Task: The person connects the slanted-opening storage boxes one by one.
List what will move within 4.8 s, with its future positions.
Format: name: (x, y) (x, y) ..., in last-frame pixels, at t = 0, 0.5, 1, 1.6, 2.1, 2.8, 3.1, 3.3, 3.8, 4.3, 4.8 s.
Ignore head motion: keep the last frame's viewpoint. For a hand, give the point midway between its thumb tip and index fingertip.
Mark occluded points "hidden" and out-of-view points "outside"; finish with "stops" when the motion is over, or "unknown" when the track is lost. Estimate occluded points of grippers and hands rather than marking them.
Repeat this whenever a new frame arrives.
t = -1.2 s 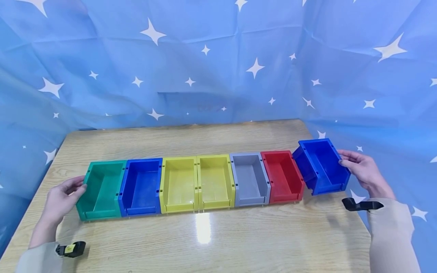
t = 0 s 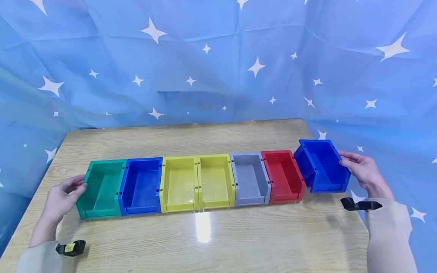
single blue storage box: (323, 167) (317, 168) (317, 168) (316, 169) (315, 170) (319, 169) (319, 168) (318, 169) (316, 171) (314, 172) hidden
left hand: (90, 180) (82, 181) stops
right hand: (344, 157) (339, 158) (339, 158) (336, 157) (334, 147) (290, 151) (285, 154) unknown

